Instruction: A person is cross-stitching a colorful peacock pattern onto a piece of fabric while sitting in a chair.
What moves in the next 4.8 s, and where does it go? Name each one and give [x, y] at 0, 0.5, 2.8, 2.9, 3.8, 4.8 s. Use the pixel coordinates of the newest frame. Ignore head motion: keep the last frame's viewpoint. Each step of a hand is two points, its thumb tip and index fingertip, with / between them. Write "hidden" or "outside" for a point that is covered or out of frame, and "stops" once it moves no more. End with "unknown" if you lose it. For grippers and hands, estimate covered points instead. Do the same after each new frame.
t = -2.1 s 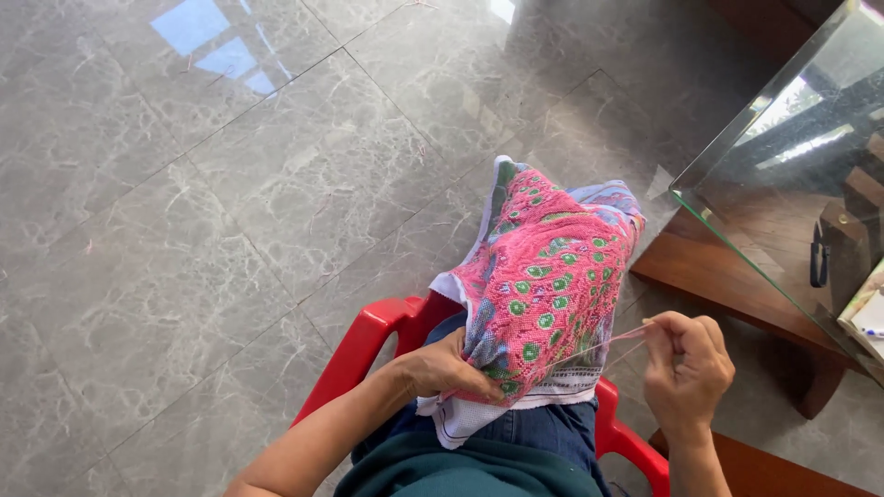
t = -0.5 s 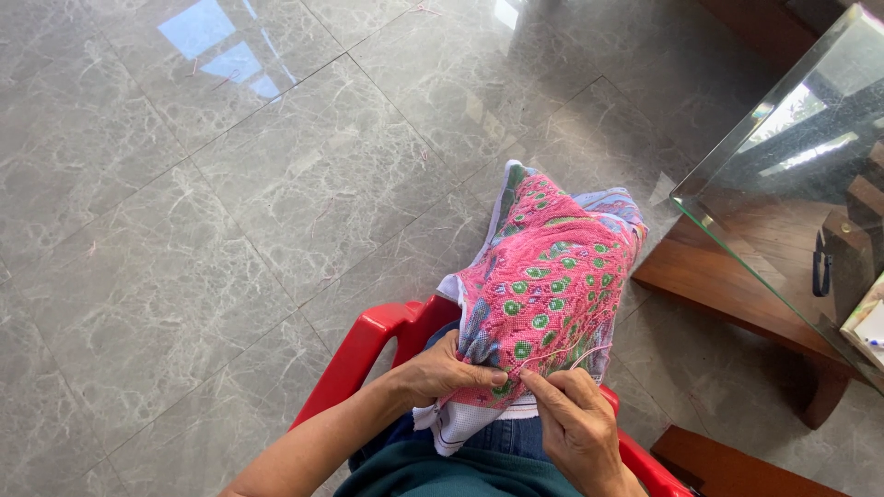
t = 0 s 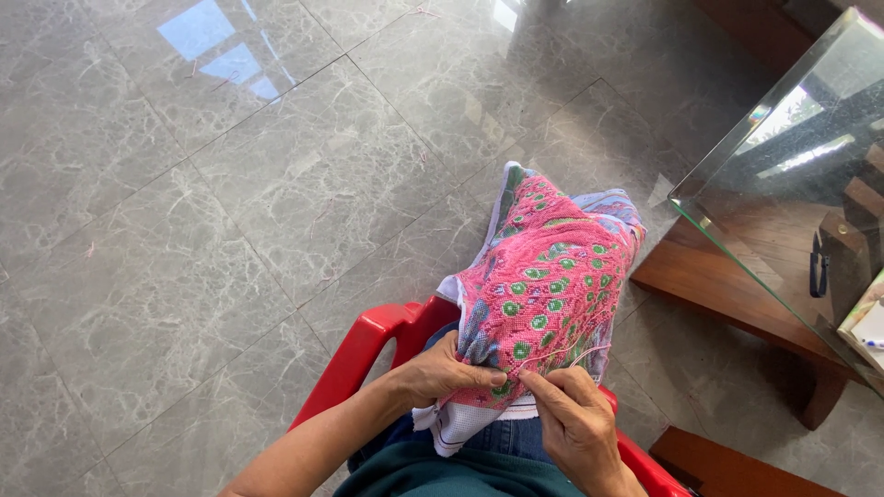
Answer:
peacock cross-stitch fabric: [541, 291] [541, 293] [546, 308] [546, 311] [547, 306] [553, 297]
needle with pink thread: [559, 355] [555, 359] hidden hidden [548, 389] hidden
left hand: [506, 382]/[518, 353] [508, 379]/[520, 354] [508, 401]/[513, 374] [509, 403]/[517, 370] [524, 400]/[524, 378] [569, 401]/[561, 384]

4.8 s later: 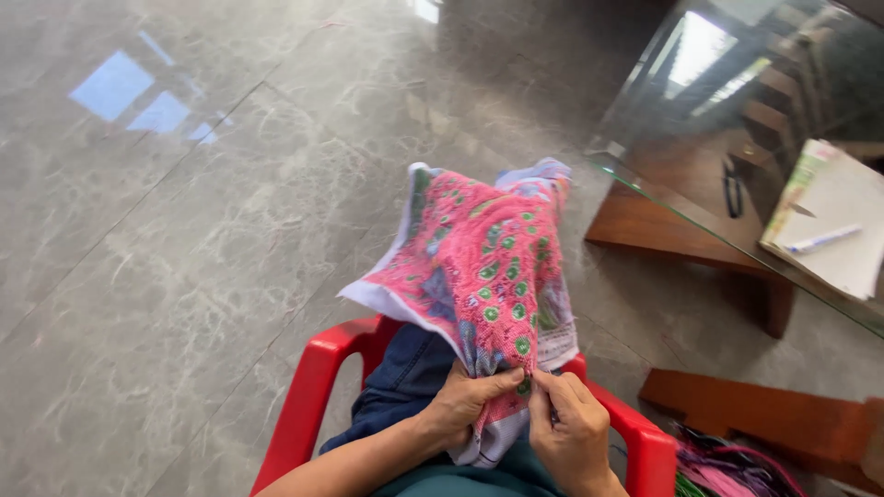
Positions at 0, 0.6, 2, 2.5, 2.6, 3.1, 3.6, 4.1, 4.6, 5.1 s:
left hand: [522, 371]/[514, 357] [554, 345]/[544, 335] [535, 353]/[530, 348] [525, 355]/[522, 349] [525, 354]/[522, 349] [524, 357]/[518, 351] [523, 354]/[515, 348] [522, 354]/[517, 349] [517, 355]/[509, 353] [516, 355]/[510, 353]
right hand: [537, 383]/[532, 372] [562, 363]/[561, 355] [544, 367]/[546, 364] [534, 369]/[532, 367] [534, 370]/[532, 366] [530, 374]/[529, 372] [532, 372]/[529, 371] [529, 371]/[526, 369] stops

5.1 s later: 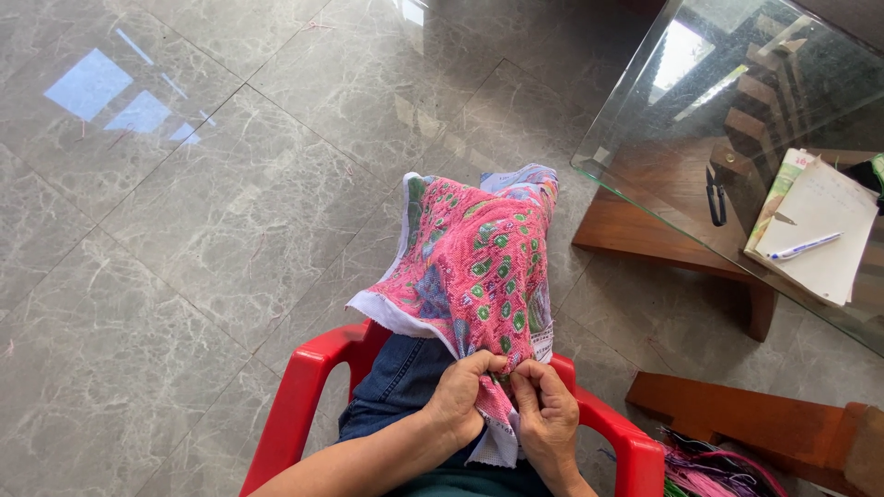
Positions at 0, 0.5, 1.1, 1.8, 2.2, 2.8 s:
needle with pink thread: hidden hidden [474, 368] [578, 296] [526, 328] [470, 363]
left hand: [504, 362]/[498, 360] [498, 361]/[491, 358] [469, 371]/[465, 358] [399, 340]/[397, 336] [428, 377]/[408, 371] [438, 399]/[446, 362]
right hand: [514, 376]/[510, 379] [505, 370]/[505, 371] [481, 362]/[479, 335] [669, 261]/[668, 262] unknown

